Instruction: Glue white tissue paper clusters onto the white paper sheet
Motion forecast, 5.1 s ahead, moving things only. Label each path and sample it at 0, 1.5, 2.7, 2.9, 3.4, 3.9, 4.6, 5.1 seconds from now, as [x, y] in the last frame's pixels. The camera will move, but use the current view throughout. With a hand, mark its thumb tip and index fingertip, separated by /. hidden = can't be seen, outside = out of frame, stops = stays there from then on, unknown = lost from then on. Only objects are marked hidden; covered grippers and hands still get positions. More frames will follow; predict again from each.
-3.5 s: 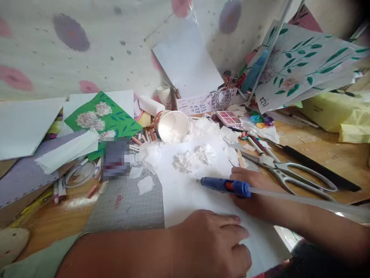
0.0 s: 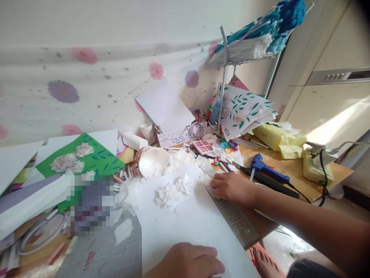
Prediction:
thin flat craft stick: hidden [214, 163] [175, 177] [175, 187] [173, 190] [176, 190] [179, 181] [179, 186]
small white tissue square: hidden [191, 161] [170, 196] [173, 202] [174, 203] [166, 197] [167, 203] hidden
left hand: outside/[223, 277] [188, 159]/[186, 161] [166, 207]/[167, 212] [170, 209]/[169, 215] [171, 208]/[171, 211] [158, 196]/[157, 198] [143, 186]/[144, 188] [165, 223]/[166, 230]
right hand: [214, 194]/[221, 197] [213, 168]/[216, 165] [173, 182]/[178, 183] [173, 180]/[179, 185] [171, 193]/[176, 196] [172, 188]/[177, 192] [177, 176]/[183, 181] [175, 183]/[181, 188]

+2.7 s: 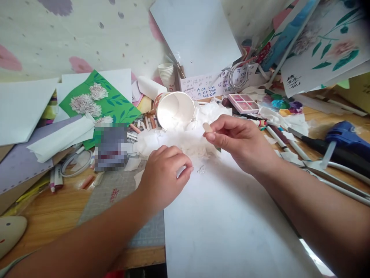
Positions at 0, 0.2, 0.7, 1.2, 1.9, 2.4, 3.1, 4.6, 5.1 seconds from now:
thin flat craft stick: [207, 130] [206, 145] [198, 148] [203, 148] [211, 138] [212, 144] [201, 160] [202, 183] [218, 191]
small white tissue square: [195, 154] [198, 161] [201, 164] [191, 155] [192, 162] hidden hidden hidden hidden
left hand: [188, 165]/[189, 170] [192, 168]/[191, 174] [193, 167]/[193, 170] [178, 152]/[176, 153] [160, 138]/[161, 140] [187, 182]/[188, 189] [192, 179]/[195, 183] [191, 171]/[194, 176] [179, 163]/[181, 167]
right hand: [206, 136]/[211, 139] [206, 134]/[214, 142] [197, 151]/[202, 156] [200, 145]/[205, 152] [211, 130]/[218, 138] [209, 138]/[217, 147] [199, 162]/[206, 168] [215, 204]/[205, 196] [225, 211]/[218, 205]

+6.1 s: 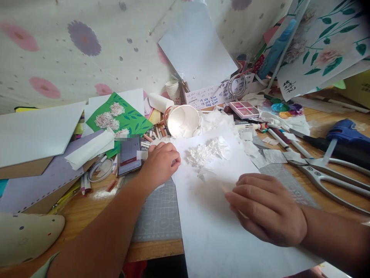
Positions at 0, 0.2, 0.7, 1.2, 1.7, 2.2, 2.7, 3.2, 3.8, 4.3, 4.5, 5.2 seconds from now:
thin flat craft stick: [226, 191] [222, 179] [210, 183] [211, 185] [223, 193] [216, 181] [214, 181] [215, 183] [215, 187] [216, 184] [221, 183] [221, 183]
small white tissue square: hidden [178, 166] [203, 176] [206, 180] [207, 177] [210, 175] [209, 175] [205, 173] [205, 173] hidden hidden hidden
small white tissue square: hidden hidden hidden hidden hidden hidden hidden hidden hidden hidden [180, 166] [211, 177]
left hand: [178, 162]/[178, 166] [176, 159]/[177, 164] [199, 171]/[202, 173] [200, 177]/[202, 180] [203, 175]/[207, 178] [202, 174]/[207, 177] [202, 173]/[207, 178] [169, 154]/[175, 152] [172, 166]/[172, 170] [173, 166]/[172, 171] [176, 162]/[176, 166] [203, 171]/[207, 177]
right hand: [234, 205]/[227, 200] [231, 192]/[225, 187] [221, 199]/[212, 191] [220, 198]/[214, 193] [235, 211]/[227, 205] [224, 196]/[218, 192] [224, 197]/[219, 194] [226, 198]/[218, 195] [227, 201]/[218, 198] [228, 200]/[220, 197] [231, 198]/[223, 195] [233, 195]/[226, 192]

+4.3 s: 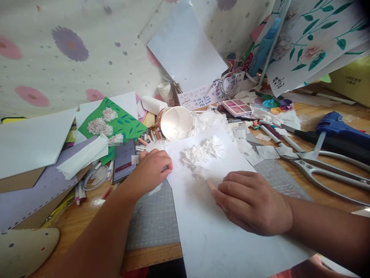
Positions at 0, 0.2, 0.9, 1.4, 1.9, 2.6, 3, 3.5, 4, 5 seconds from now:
thin flat craft stick: [211, 185] [215, 183] [216, 183] [215, 174] [220, 170] [220, 167] [217, 171] [223, 170] [215, 175] [216, 179]
small white tissue square: hidden [175, 169] [206, 178] [209, 176] [207, 175] [207, 176] [207, 176] [207, 175] [201, 173] hidden
left hand: [169, 169]/[168, 174] [172, 165]/[172, 169] [199, 172]/[202, 178] [200, 173]/[203, 181] [201, 177]/[202, 180] [202, 179]/[204, 178] [197, 176]/[202, 175] [199, 177]/[203, 182] [162, 160]/[164, 157] [171, 161]/[173, 167]
right hand: [223, 201]/[215, 198] [226, 198]/[218, 196] [227, 195]/[220, 192] [225, 177]/[218, 177] [225, 171]/[221, 173] [225, 166]/[222, 169] [223, 172]/[218, 173] [229, 169]/[226, 173] [224, 176]/[216, 177] [225, 182]/[217, 183]

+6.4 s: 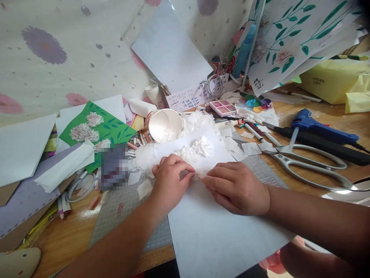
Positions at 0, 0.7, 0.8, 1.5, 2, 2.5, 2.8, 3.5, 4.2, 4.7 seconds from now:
thin flat craft stick: [201, 177] [200, 177] [202, 177] [210, 170] [206, 171] [207, 173] [203, 176] [203, 177] [202, 178] [210, 174]
small white tissue square: hidden hidden hidden hidden hidden hidden hidden hidden [167, 175] [195, 199]
left hand: [191, 173]/[194, 175] [192, 174]/[193, 174] [192, 174]/[194, 174] [191, 176]/[198, 170] [185, 173]/[193, 178] [186, 172]/[192, 179] [188, 177]/[196, 179] [148, 161]/[151, 163] [165, 169]/[165, 170] [191, 167]/[192, 170]
right hand: [212, 187]/[206, 187] [212, 186]/[205, 186] [215, 183]/[208, 184] [219, 170]/[215, 174] [216, 171]/[210, 175] [215, 172]/[210, 176] [214, 178]/[207, 181] [215, 178]/[207, 180] [215, 178]/[206, 181] [220, 171]/[215, 176]

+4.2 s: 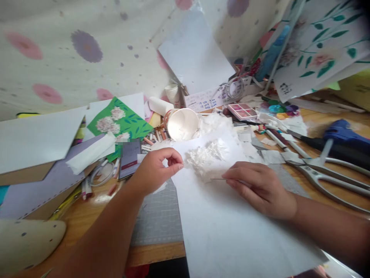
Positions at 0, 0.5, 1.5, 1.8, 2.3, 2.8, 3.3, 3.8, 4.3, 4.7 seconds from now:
thin flat craft stick: [221, 179] [230, 176] [236, 161] [224, 168] [217, 173] [226, 167] [230, 168] [223, 174] stops
small white tissue square: [185, 171] [211, 199] [210, 175] [211, 171] [210, 170] [211, 174] [213, 170] [206, 176] hidden hidden
left hand: [182, 165]/[182, 167] [207, 167]/[208, 170] [206, 170]/[205, 173] [204, 170]/[204, 173] [203, 172]/[208, 170] [202, 171]/[205, 174] [206, 176]/[208, 182] [152, 173]/[155, 176] [158, 178]/[157, 182] [159, 176]/[154, 177]
right hand: [234, 182]/[225, 183] [241, 175]/[235, 180] [248, 159]/[242, 161] [234, 170]/[229, 171] [226, 176]/[221, 177] [235, 166]/[231, 169] [239, 165]/[234, 170] [233, 172]/[229, 174] stops

